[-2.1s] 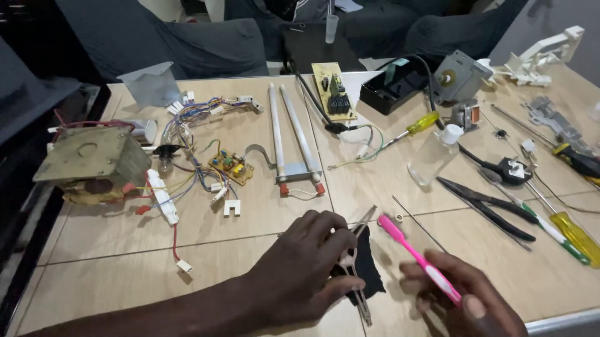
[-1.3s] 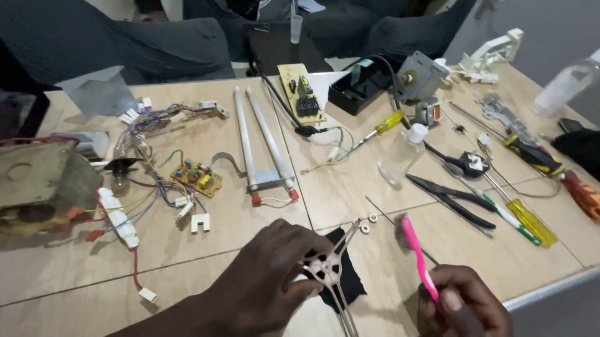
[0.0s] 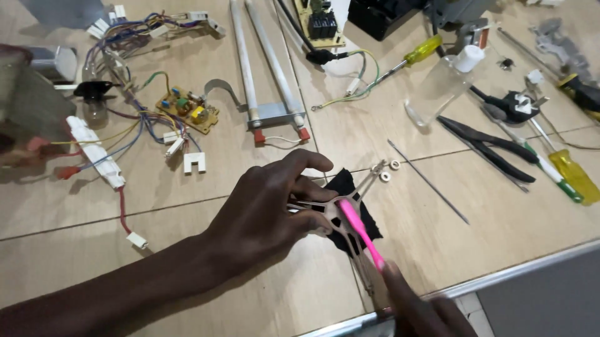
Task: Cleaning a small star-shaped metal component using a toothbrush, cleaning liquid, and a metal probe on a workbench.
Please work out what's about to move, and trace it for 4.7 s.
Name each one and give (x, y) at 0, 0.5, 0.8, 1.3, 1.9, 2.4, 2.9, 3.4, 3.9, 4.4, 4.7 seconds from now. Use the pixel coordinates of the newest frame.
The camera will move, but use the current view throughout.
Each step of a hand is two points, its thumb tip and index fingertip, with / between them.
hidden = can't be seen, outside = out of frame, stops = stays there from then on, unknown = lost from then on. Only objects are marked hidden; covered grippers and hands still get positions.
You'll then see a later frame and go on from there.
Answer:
pink toothbrush: (375, 256) (378, 261) (393, 201) (404, 161) (381, 176) stops
small clear bottle with white cap: (441, 88) (441, 88) (441, 88) (441, 88) (441, 88) (447, 130) (394, 186) (387, 190) (441, 160) (450, 104) (451, 103)
left hand: (328, 234)/(329, 174) (331, 239)/(331, 186) (323, 229)/(326, 177) (321, 219)/(325, 192) (323, 221)/(328, 185) (326, 221)/(331, 182) (323, 218)/(328, 182) (327, 222)/(331, 183) (332, 225)/(324, 195) (338, 226)/(329, 197) (337, 226)/(328, 200)
right hand: (405, 310)/(386, 265) (427, 314)/(386, 271) (406, 227)/(405, 205) (410, 195)/(417, 162) (430, 107)/(477, 75) (432, 151)/(446, 114) (403, 209)/(379, 166) (420, 211)/(371, 168) (428, 183)/(443, 143) (439, 112)/(454, 100) (435, 121)/(451, 104)

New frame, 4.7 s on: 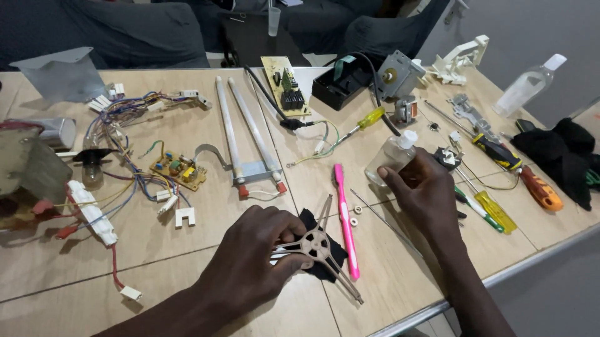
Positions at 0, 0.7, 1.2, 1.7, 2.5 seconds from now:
three-armed star-shaped metal component: (316, 245) (309, 240) (295, 211) (311, 244) (312, 239)
pink toothbrush: (346, 221) (341, 215) (371, 270) hidden hidden
left hand: (310, 265)/(301, 242) (299, 255)/(295, 234) (288, 223)/(280, 210) (296, 255)/(295, 240) (300, 241)/(294, 242)
right hand: (381, 173)/(392, 160) (345, 238)/(354, 238) (389, 300)/(371, 261) unknown

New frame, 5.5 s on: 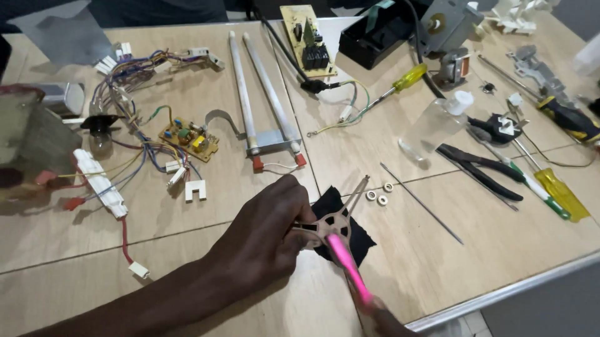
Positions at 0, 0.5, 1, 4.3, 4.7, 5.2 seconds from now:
three-armed star-shaped metal component: (335, 227) (329, 226) (323, 225) (327, 212) (312, 206) (315, 209)
pink toothbrush: hidden hidden (356, 257) (452, 318) (378, 261) (378, 261)
left hand: (305, 237)/(305, 228) (307, 239)/(300, 224) (317, 226)/(294, 223) (295, 224)/(343, 206) (291, 225)/(328, 203) (316, 234)/(336, 203)

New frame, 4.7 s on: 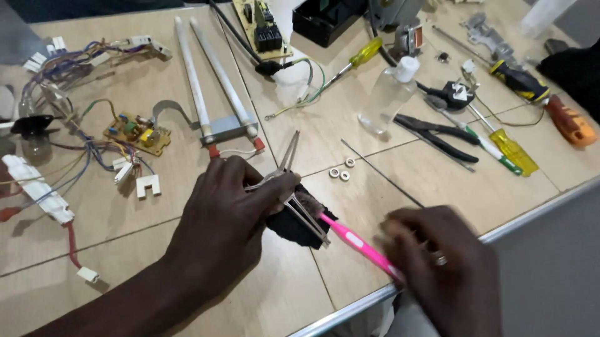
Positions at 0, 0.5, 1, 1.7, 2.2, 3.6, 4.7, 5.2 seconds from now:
three-armed star-shaped metal component: (280, 187) (282, 189) (279, 188) (275, 197) stops
thin metal probe: (384, 177) (391, 176) (467, 214) (395, 237) (386, 210) (371, 213) (369, 225) (377, 235)
left hand: (262, 209)/(295, 182) (287, 214)/(302, 181) (313, 225)/(319, 226) (306, 233)/(311, 228) (304, 230)/(311, 231) stops
right hand: (394, 226)/(389, 224) (405, 205)/(401, 187) (414, 230)/(418, 228) (345, 241)/(355, 240) (334, 233)/(345, 233) (335, 237)/(345, 230) (335, 239)/(341, 235) (335, 247)/(339, 249)

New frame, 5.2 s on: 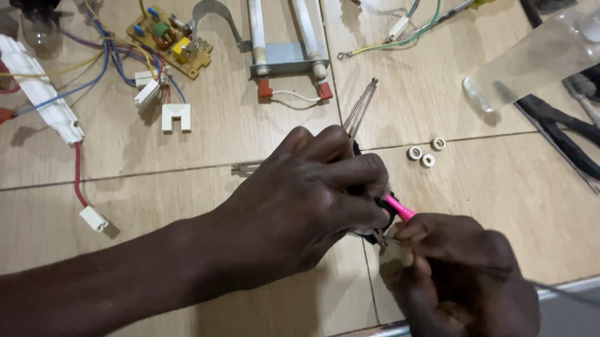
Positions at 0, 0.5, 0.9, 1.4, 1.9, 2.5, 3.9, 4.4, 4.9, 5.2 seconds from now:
three-armed star-shaped metal component: (338, 168) (340, 168) (339, 166) (337, 172) (339, 162) (343, 156) (341, 157) (343, 175) (352, 169) (350, 177)
pink toothbrush: (408, 214) (408, 214) (408, 214) (408, 214) (465, 240) (430, 287) (415, 266) (419, 269) (422, 272) (423, 273)
thin metal probe: (506, 276) (503, 263) (517, 270) (490, 194) (481, 195) stops
left hand: (375, 221)/(379, 231) (376, 219)/(378, 232) (376, 220)/(380, 233) (372, 219)/(387, 227) (359, 180)/(367, 149) (367, 180)/(367, 159) (361, 177)/(364, 164) (306, 182)/(382, 145) (329, 194)/(362, 144) (327, 192)/(361, 144)
right hand: (405, 253)/(407, 253) (410, 251)/(421, 249) (425, 251)/(447, 252) (502, 232)/(503, 198) (484, 246)/(479, 236) (439, 316)/(426, 253) (454, 327)/(425, 266) unknown

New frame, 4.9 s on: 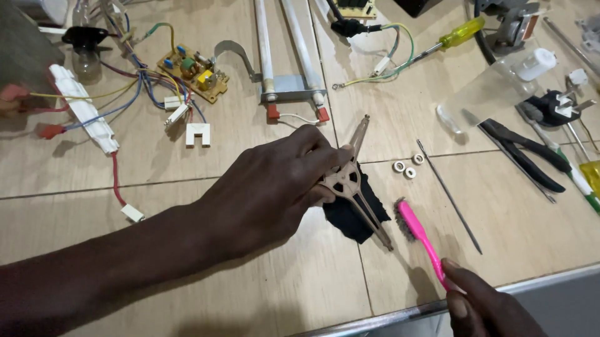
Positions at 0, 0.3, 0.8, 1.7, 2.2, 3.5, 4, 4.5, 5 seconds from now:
three-armed star-shaped metal component: (344, 178) (343, 184) (343, 186) (348, 153) (349, 158) (350, 169) (356, 187) (345, 220) (349, 231)
pink toothbrush: (407, 273) (409, 276) (397, 273) (415, 236) (450, 242) (430, 229) (430, 224) (425, 226) (421, 238)
left hand: (325, 199)/(352, 158) (324, 198)/(352, 157) (321, 196)/(344, 173) (333, 175)/(338, 133) (336, 182)/(339, 149) (345, 175)/(355, 170) (351, 188)/(356, 187) (334, 205)/(325, 203) (365, 264)/(354, 196)

